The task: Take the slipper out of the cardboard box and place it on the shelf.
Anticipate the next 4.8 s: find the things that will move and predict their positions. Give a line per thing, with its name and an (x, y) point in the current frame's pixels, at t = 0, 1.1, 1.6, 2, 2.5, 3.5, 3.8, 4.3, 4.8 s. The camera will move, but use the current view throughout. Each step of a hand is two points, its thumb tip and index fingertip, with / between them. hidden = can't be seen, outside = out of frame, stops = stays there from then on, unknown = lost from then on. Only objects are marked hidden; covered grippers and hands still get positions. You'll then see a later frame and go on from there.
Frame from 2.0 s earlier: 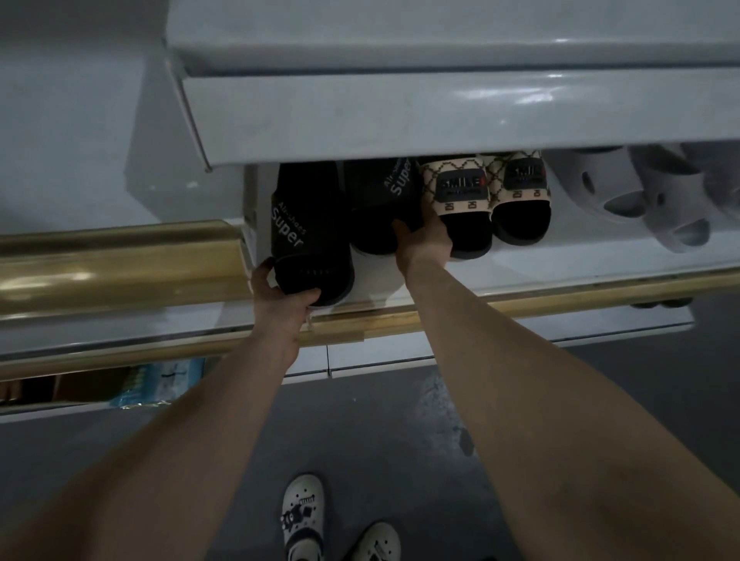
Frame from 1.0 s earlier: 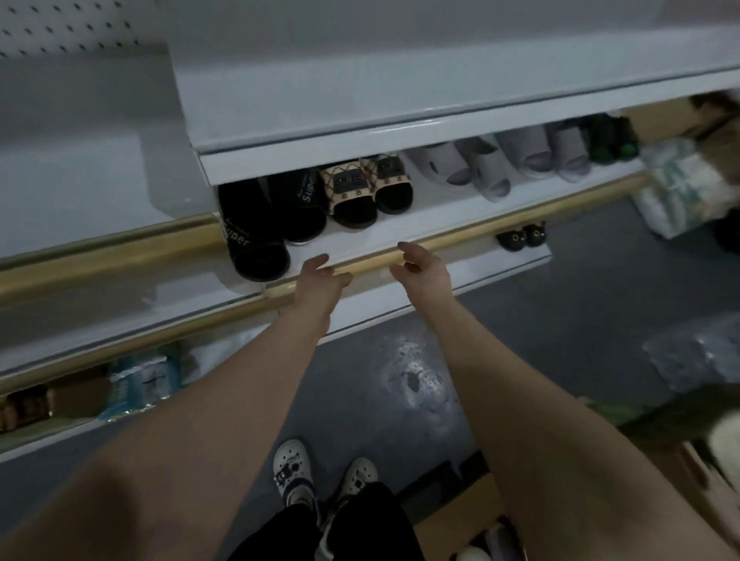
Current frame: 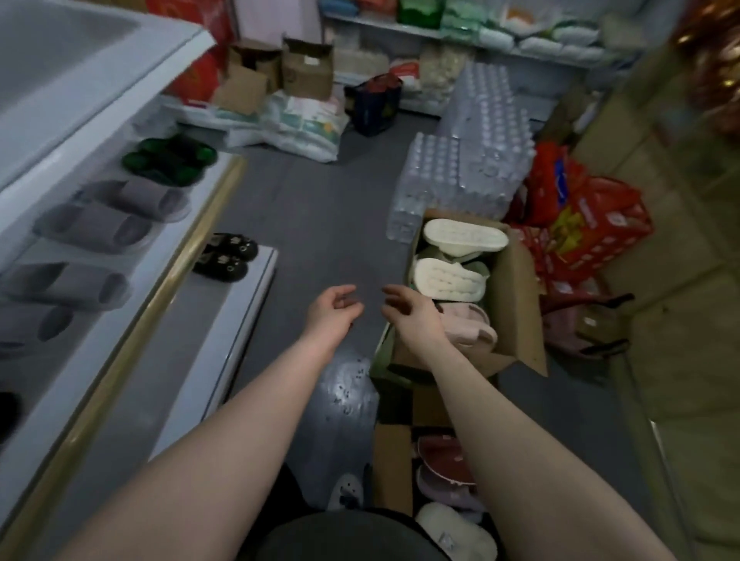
cream ribbed slipper: (465, 237) (465, 237) (465, 237) (469, 237) (467, 248) (474, 267) (478, 287) (476, 312) (478, 313)
cream ribbed slipper: (449, 280) (449, 280) (459, 275) (458, 283) (455, 276) (457, 277) (444, 280) (441, 299) (446, 306)
left hand: (359, 307)/(353, 289) (420, 232)/(430, 228) (444, 259)/(443, 261) (454, 239)/(467, 234) (443, 247)/(470, 230) (465, 247)/(462, 251) (452, 267)/(464, 271) (435, 291)/(436, 286) (435, 300)/(435, 290)
right hand: (382, 312)/(382, 292) (445, 263)/(454, 272) (453, 246)/(448, 279) (461, 287)/(477, 297) (453, 256)/(471, 288) (483, 278)/(480, 287) (479, 269)/(494, 290) (475, 305)/(481, 319) (476, 310)/(486, 322)

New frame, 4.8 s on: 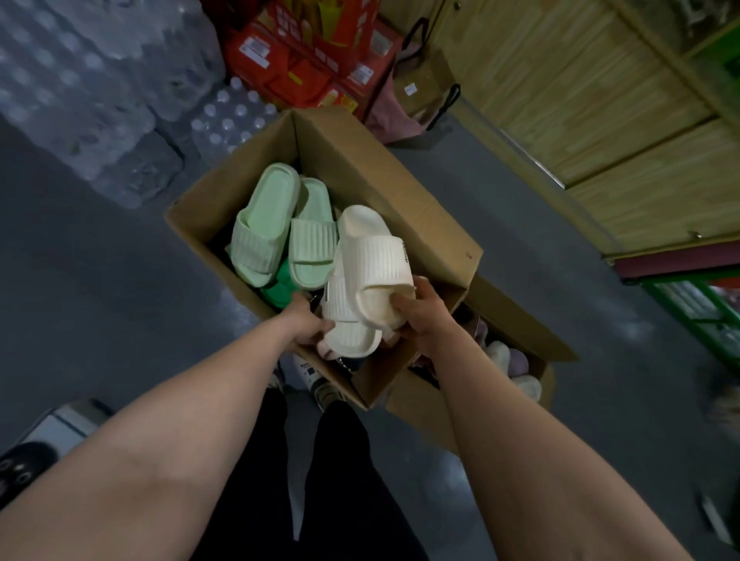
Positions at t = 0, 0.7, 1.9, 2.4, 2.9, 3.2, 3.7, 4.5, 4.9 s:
left hand: (336, 325)/(311, 297) (333, 315)/(328, 311) unknown

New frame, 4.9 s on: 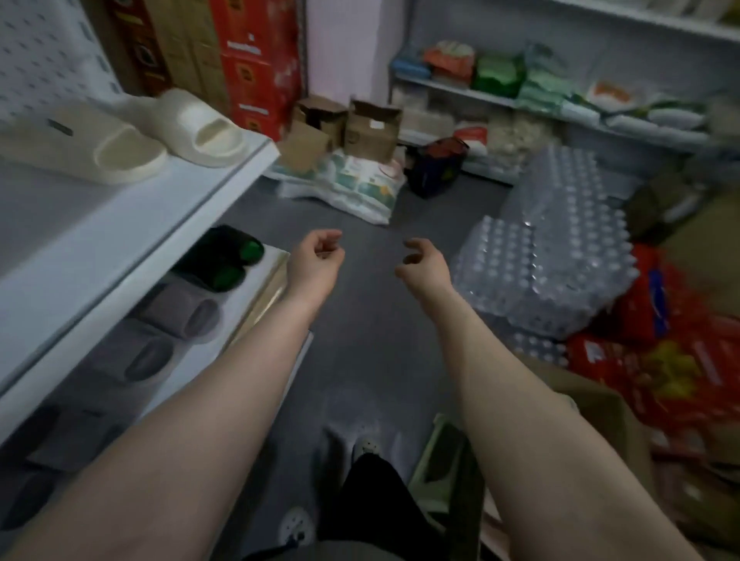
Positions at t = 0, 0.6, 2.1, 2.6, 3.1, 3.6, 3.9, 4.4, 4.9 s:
pale green ribbed slipper: hidden (558, 412) (530, 413) (539, 425) (552, 412) (512, 350) (431, 326) (130, 321) outside
pale green ribbed slipper: hidden (559, 456) (539, 451) (566, 463) (602, 445) (578, 363) (500, 322) (241, 282) (34, 256)
left hand: (340, 252)/(342, 236) (531, 380)/(533, 362) (517, 426)/(507, 399) (545, 440)/(518, 412) (533, 440)/(530, 392) (498, 393)/(481, 334) (423, 372)/(399, 311) (158, 373)/(92, 303) outside
right hand: (400, 270)/(406, 244) (572, 430)/(579, 409) (528, 450)/(550, 479) (569, 474)/(569, 490) (591, 477)/(607, 477) (574, 410)/(591, 388) (506, 370)/(519, 341) (270, 334)/(281, 291) (90, 295)/(89, 264)

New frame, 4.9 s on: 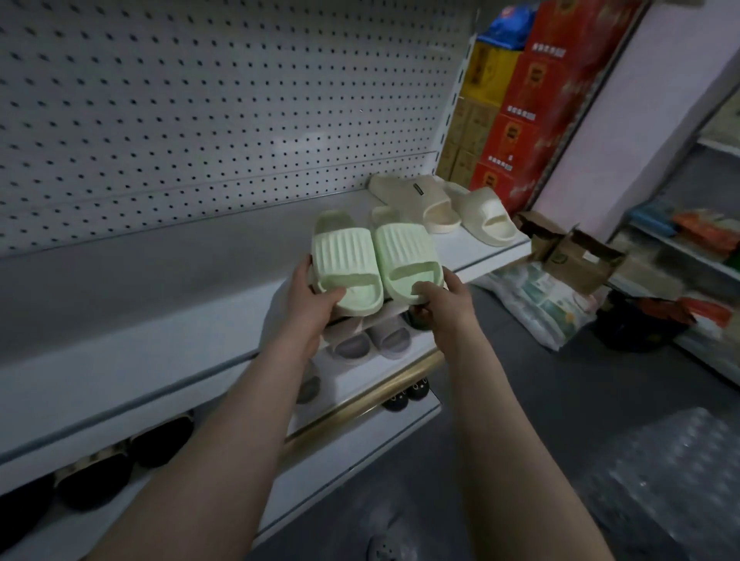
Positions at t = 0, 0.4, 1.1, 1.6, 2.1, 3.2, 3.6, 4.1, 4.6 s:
pale green ribbed slipper: (346, 263) (332, 254) (327, 255) (334, 253) (351, 246) stops
pale green ribbed slipper: (406, 256) (392, 233) (365, 218) (359, 215) stops
left hand: (344, 291)/(314, 254) (344, 278)/(313, 247) (353, 268)/(323, 245) (350, 272)/(344, 257) (373, 301)/(365, 270) outside outside outside outside
right hand: (416, 290)/(421, 272) (409, 261)/(412, 244) (387, 236)/(391, 224) (407, 241)/(412, 225) (455, 296)/(468, 276) outside outside outside outside

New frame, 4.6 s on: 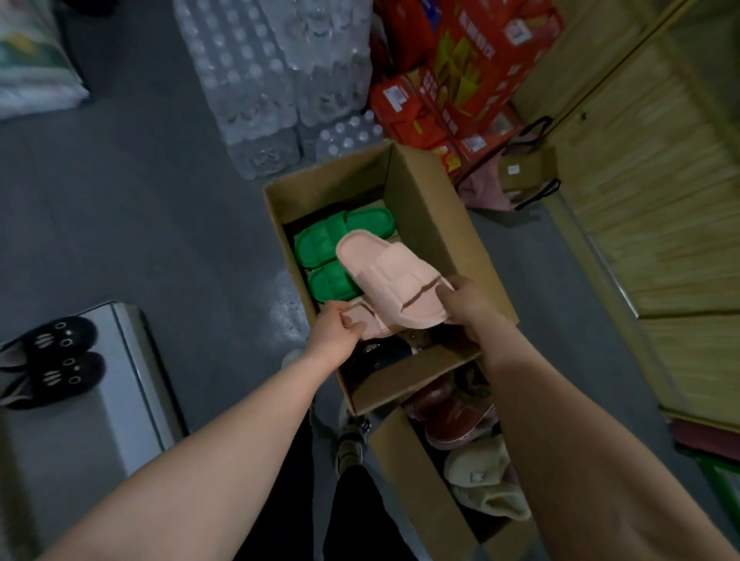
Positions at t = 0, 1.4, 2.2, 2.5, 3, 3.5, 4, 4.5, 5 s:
pink ruffled slipper: (365, 317) (329, 271) (216, 381) (80, 490) outside hidden hidden hidden hidden
pink ruffled slipper: (394, 278) (397, 331) (327, 317) (209, 385) outside hidden hidden hidden hidden
left hand: (368, 321)/(349, 308) (326, 313)/(301, 277) (223, 401)/(201, 377) (113, 518)/(62, 484) outside unknown
right hand: (437, 284)/(438, 284) (417, 318)/(410, 302) (365, 335)/(379, 304) (276, 391)/(287, 343) outside outside unknown

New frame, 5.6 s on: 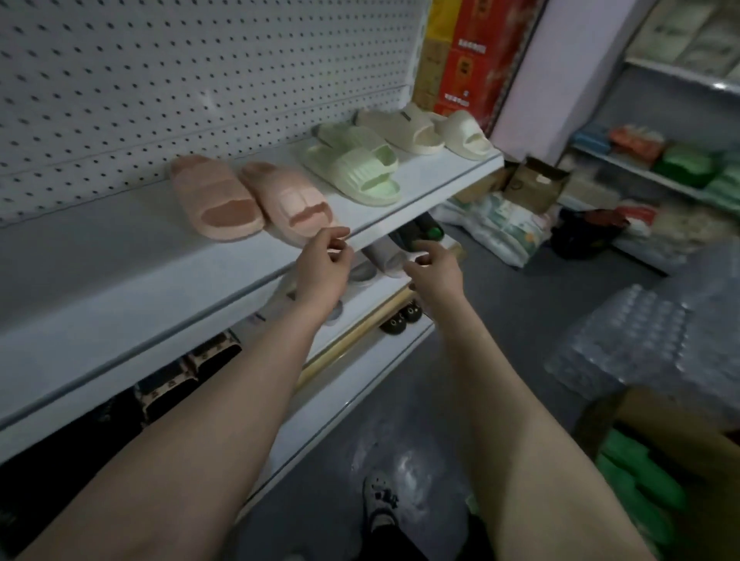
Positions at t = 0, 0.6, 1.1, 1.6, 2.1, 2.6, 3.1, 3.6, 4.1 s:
bright green slipper: (643, 466) (643, 466) (643, 466) (643, 466) (643, 466) (638, 467) (638, 461) (667, 468) (684, 451)
bright green slipper: (634, 504) (634, 504) (634, 504) (634, 504) (634, 504) (620, 490) (630, 493) (694, 522) (739, 515)
left hand: (346, 247)/(349, 234) (555, 340)/(558, 326) (696, 422)/(704, 412) (700, 434)/(704, 429) (656, 448)/(650, 443) (624, 461)/(622, 439) (639, 463)/(638, 442) (689, 473)/(660, 447) (673, 462)/(665, 427)
right hand: (406, 259)/(415, 244) (586, 371)/(597, 356) (719, 468)/(735, 460) (706, 508)/(716, 515) (650, 499)/(652, 510) (621, 494)/(623, 504) (635, 481)/(634, 504) (722, 505)/(697, 536) (731, 530)/outside

